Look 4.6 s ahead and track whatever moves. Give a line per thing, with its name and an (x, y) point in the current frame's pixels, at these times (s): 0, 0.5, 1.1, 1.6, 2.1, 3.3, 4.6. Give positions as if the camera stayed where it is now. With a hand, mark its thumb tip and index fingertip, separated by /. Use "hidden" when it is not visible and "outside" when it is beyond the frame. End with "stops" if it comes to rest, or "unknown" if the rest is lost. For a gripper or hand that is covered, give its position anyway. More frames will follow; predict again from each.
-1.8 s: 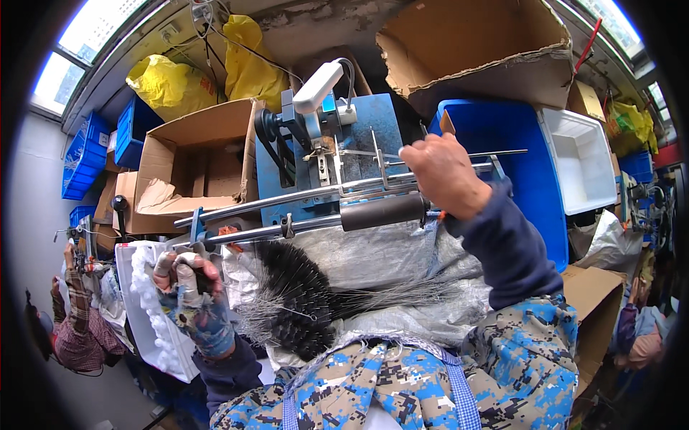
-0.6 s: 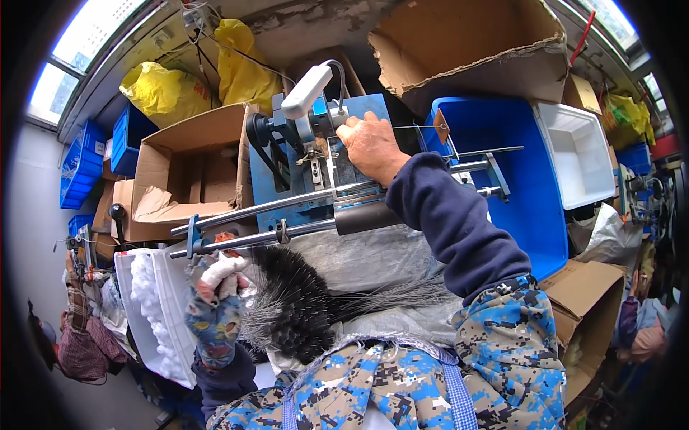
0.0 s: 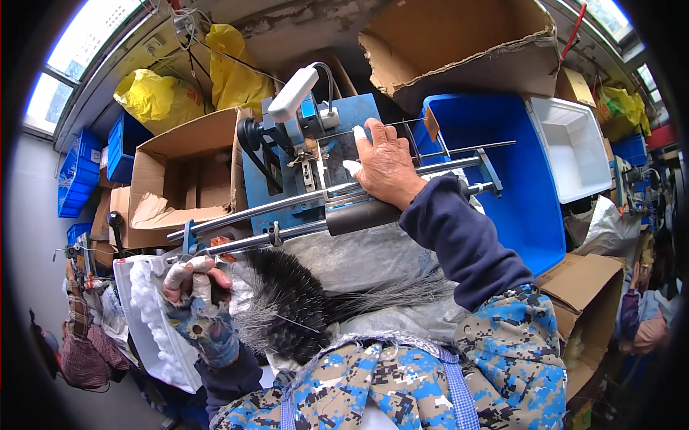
sliding metal carriage with dark cylindrical grip: (367, 214) (316, 227) (372, 213) stops
thin wire brush with black bristles: (375, 127) (336, 134) (372, 126) hidden hidden hidden hidden
thin wire brush with black bristles: (256, 306) (271, 304) (270, 289) (300, 278) (389, 125) (372, 127) hidden
left hand: (197, 283)/(187, 265) (221, 274)/(209, 260) (211, 272)/(196, 254) (262, 288)/(255, 278) (263, 265)/(264, 250) (261, 292)/(250, 270) (227, 286)/(225, 275)
right hand: (354, 166)/(363, 134) (307, 176)/(321, 141) (387, 136)/(384, 134) (310, 280)/(302, 262) (346, 140)/(344, 138) (354, 169)/(364, 138) (376, 244)/(363, 221)

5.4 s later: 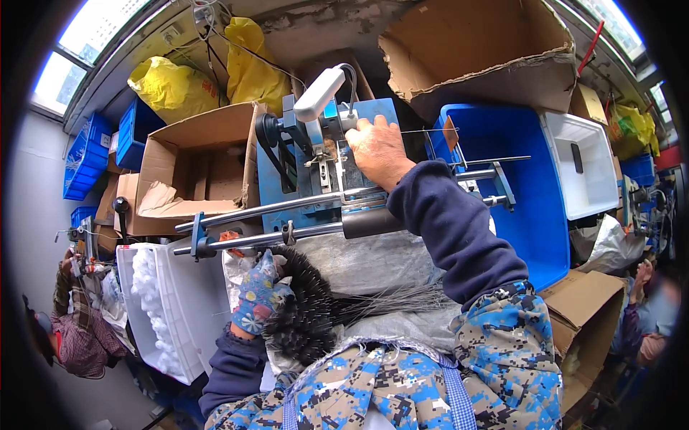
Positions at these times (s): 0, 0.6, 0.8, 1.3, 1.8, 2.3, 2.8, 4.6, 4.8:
sliding metal carriage with dark cylindrical grip: (381, 220) (381, 220) (382, 220) (330, 227) (383, 220) (383, 220) (383, 220) (382, 221) (386, 217)
thin wire brush with black bristles: (403, 132) (408, 129) (391, 132) (354, 137) (390, 132) hidden hidden hidden hidden
thin wire brush with black bristles: hidden hidden hidden (291, 289) (286, 282) (328, 262) (405, 133) (394, 133) (395, 144)
left hand: (285, 281)/(284, 261) (295, 279)/(296, 268) (295, 278)/(295, 269) (276, 270)/(267, 252) (238, 259)/(206, 225) (302, 295)/(291, 269) (312, 266)/(322, 246) (234, 259)/(214, 240) (208, 261)/(186, 239)
right hand: (359, 145)/(356, 141) (362, 147)/(364, 132) (371, 174)/(381, 142) (323, 180)/(337, 144) (398, 141)/(395, 135) (341, 273)/(323, 245) (357, 146)/(356, 142) (385, 153)/(388, 134) (413, 158)/(409, 160)

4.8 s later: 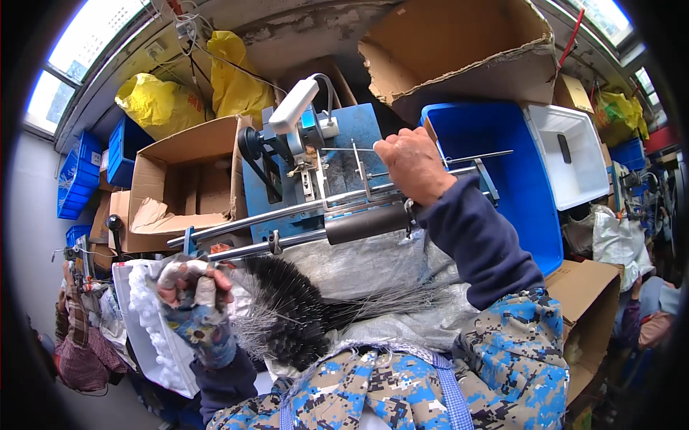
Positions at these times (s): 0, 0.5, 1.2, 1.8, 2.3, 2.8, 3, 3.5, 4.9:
bundle of black-bristled wire brushes: (298, 310) (295, 292) (293, 278) (298, 293) (303, 305) (298, 311) (297, 307) (297, 307) (306, 311)
thin wire brush with black bristles: (250, 304) hidden hidden hidden hidden hidden hidden hidden (382, 136)
left hand: (198, 281)/(176, 261) (379, 244)/(376, 224) (384, 263)/(382, 241) (368, 273)/(362, 250) (331, 286)/(324, 262) (253, 337)/(249, 308) (250, 329)/(245, 305) (257, 333)/(237, 294) (259, 315)/(255, 300)
right hand: (390, 162)/(386, 164) (297, 294)/(296, 287) (352, 283)/(353, 277) (362, 293)/(365, 289) (374, 295)/(373, 291) (391, 310)/(389, 307) (391, 301)/(391, 300) (429, 273)/(426, 267) (338, 153)/(338, 150)

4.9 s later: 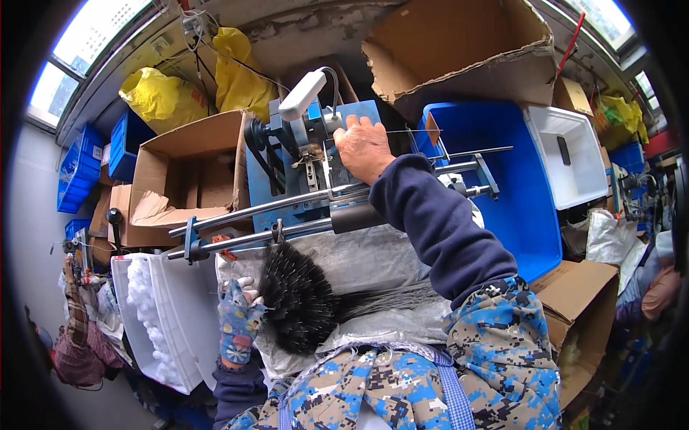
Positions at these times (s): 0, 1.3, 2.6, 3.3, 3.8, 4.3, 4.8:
thin wire brush with black bristles: (388, 131) (371, 132) hidden hidden hidden hidden hidden
thin wire brush with black bristles: hidden hidden (274, 299) (378, 207) (387, 130) (382, 129) (369, 132)
thin wire brush with black bristles: hidden hidden hidden hidden (227, 334) (275, 314) (278, 315)
left hand: (257, 303)/(254, 288) (239, 301)/(223, 284) (218, 293)/(202, 272) (269, 338)/(256, 323) (162, 327)/(161, 320) (229, 289)/(229, 292) (228, 292)/(226, 293)
right hand: (344, 146)/(344, 142) (355, 176)/(362, 143) (348, 293)/(330, 257) (387, 224)/(368, 209) (346, 145)/(345, 141) (343, 145)/(340, 139) (351, 173)/(360, 141)

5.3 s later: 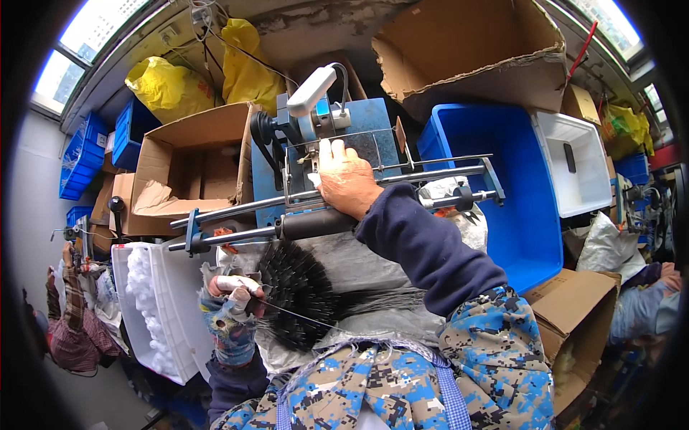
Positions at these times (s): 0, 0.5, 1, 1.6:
sliding metal carriage with dark cylindrical grip: (322, 224) (374, 214) stops
thin wire brush with black bristles: (344, 135) (379, 137) hidden hidden
thin wire brush with black bristles: (282, 310) (278, 304) (343, 250) (393, 131)
left hand: (234, 284)/(234, 287) (199, 278)/(203, 278) (269, 287)/(253, 267) (257, 283)/(255, 269)
right hand: (318, 178)/(331, 143) (399, 149)/(396, 148) (341, 253)/(324, 237) (346, 145)/(345, 142)

